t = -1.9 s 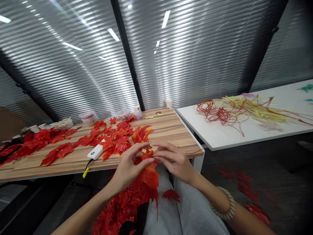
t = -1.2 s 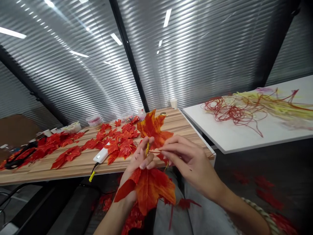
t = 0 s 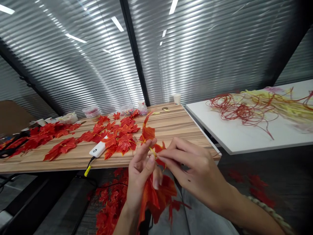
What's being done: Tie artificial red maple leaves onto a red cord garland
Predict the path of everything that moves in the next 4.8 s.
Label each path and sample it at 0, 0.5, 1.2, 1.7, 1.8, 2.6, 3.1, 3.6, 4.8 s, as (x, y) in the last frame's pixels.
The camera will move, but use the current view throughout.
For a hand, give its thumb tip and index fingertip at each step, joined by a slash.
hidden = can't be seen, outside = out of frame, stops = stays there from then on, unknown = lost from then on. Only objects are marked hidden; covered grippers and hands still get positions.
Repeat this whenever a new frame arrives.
red cord: (157, 157) (154, 159) (155, 161) (158, 161) (159, 161) (180, 146) (180, 124) (189, 130) (270, 140)
red-orange maple leaf sprig: (153, 166) (149, 164) (146, 163) (152, 164) (153, 164) (138, 129) (104, 114) (90, 117) (198, 217)
left hand: (154, 157)/(150, 140) (153, 157)/(151, 141) (156, 162)/(153, 150) (156, 163)/(156, 160) (158, 162)/(159, 161) (146, 130)/(147, 128) (111, 110)/(111, 109) (99, 109)/(100, 108) (134, 138)/(137, 136)
right hand: (164, 157)/(156, 163) (158, 156)/(154, 159) (156, 161)/(158, 160) (161, 161)/(161, 161) (162, 160)/(163, 160) (186, 148)/(180, 150) (221, 136)/(212, 139) (237, 147)/(220, 142) (250, 147)/(245, 142)

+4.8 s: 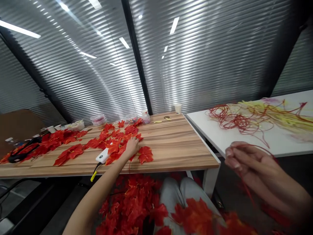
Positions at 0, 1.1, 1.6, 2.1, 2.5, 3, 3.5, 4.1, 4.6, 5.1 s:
red cord: (249, 146) (232, 161) (234, 166) (236, 171) (231, 166) (238, 196) (243, 234) (223, 218) (214, 202) (212, 200)
red maple leaf sprig: (133, 131) (134, 128) (133, 125) (130, 115) (147, 132) (183, 185) (181, 195) (178, 188) (177, 181) (182, 184)
left hand: (139, 145)/(141, 143) (136, 129)/(137, 130) (136, 130)/(136, 131) (130, 110)/(129, 111) (145, 121)/(149, 121) (171, 190)/(177, 206) (199, 211)/(189, 185) (185, 196)/(182, 175) (181, 185)/(181, 166) outside/(191, 159)
right hand: (235, 152)/(233, 148) (213, 164)/(211, 165) unknown

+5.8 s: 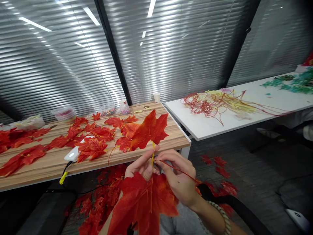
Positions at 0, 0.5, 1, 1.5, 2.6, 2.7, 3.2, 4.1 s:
left hand: (156, 165)/(156, 145) (156, 174)/(153, 149) (140, 223)/(144, 190) outside/(152, 172) (153, 164)/(154, 144) (153, 173)/(153, 147) outside/(148, 171) (177, 231)/(154, 143)
right hand: (160, 162)/(157, 163) (159, 162)/(155, 163) (157, 163)/(153, 163) (159, 163)/(154, 164) (156, 164)/(151, 166) stops

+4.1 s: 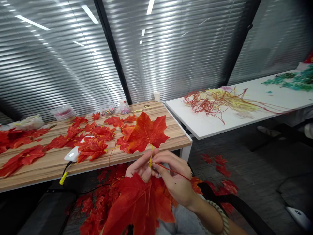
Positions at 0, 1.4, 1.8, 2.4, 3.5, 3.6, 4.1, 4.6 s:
red cord: (176, 172) (176, 171) (178, 171) (179, 168) (173, 157) (173, 155) (170, 144) (167, 148)
red maple leaf sprig: (150, 164) (151, 164) (154, 164) (157, 162) (155, 151) (155, 149) (154, 138) (148, 142)
left hand: outside/(155, 143) (178, 208)/(150, 143) unknown
right hand: (156, 165)/(151, 166) (157, 164)/(153, 166) (160, 164)/(155, 166) (161, 162)/(158, 166) (158, 154)/(156, 155) (159, 153)/(156, 154) (158, 141)/(153, 141) (153, 149)/(147, 153)

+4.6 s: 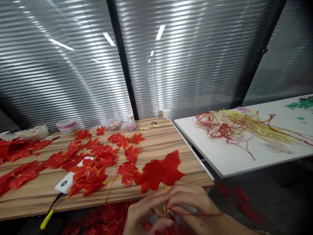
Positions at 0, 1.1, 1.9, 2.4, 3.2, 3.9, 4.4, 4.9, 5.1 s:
red cord: (196, 215) (175, 163) (168, 145) (170, 146) (170, 146) (170, 146) (168, 147) (165, 145) (168, 149)
red maple leaf sprig: (164, 193) (154, 138) (154, 138) (155, 142) (154, 144) (152, 144) (154, 143) (154, 144) (154, 140)
left hand: (171, 222)/(170, 199) (159, 137)/(156, 133) (155, 139)/(155, 136) (155, 141)/(156, 140) (153, 140)/(156, 140) (152, 138)/(153, 142) (150, 143)/(151, 144) (150, 140)/(151, 140) (151, 137)/(150, 139)
right hand: (172, 211)/(165, 219) (157, 137)/(154, 137) (157, 136)/(154, 137) (156, 139)/(155, 140) (155, 140)/(154, 142) (154, 140)/(152, 141) (154, 143)/(150, 141) (155, 141)/(151, 138) (155, 140)/(152, 137)

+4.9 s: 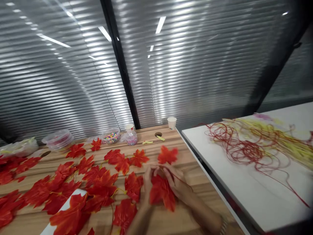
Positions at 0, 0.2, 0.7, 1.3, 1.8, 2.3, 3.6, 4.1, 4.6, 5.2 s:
red cord: (179, 180) (185, 190) (192, 188) (192, 188) (195, 190) (195, 192) (197, 185) (197, 184) (195, 180) (195, 181)
red maple leaf sprig: (164, 175) (164, 171) (164, 166) (165, 166) (169, 167) (168, 167) (170, 174) (170, 171) (171, 173) (166, 174)
left hand: (158, 168)/(159, 166) (159, 167)/(158, 169) (163, 170)/(159, 160) (162, 170)/(161, 163) (162, 170)/(162, 165) (160, 168)/(160, 166) (164, 167)/(164, 164) (165, 169)/(164, 165) (165, 169)/(165, 166) (161, 166)/(161, 166)
right hand: (165, 172)/(160, 167) (166, 173)/(161, 167) (173, 166)/(167, 164) (170, 170)/(165, 169) (170, 170)/(164, 164) (169, 171)/(161, 166) (172, 166)/(167, 160) (168, 167)/(166, 166) (169, 166)/(166, 165) (169, 164)/(165, 164)

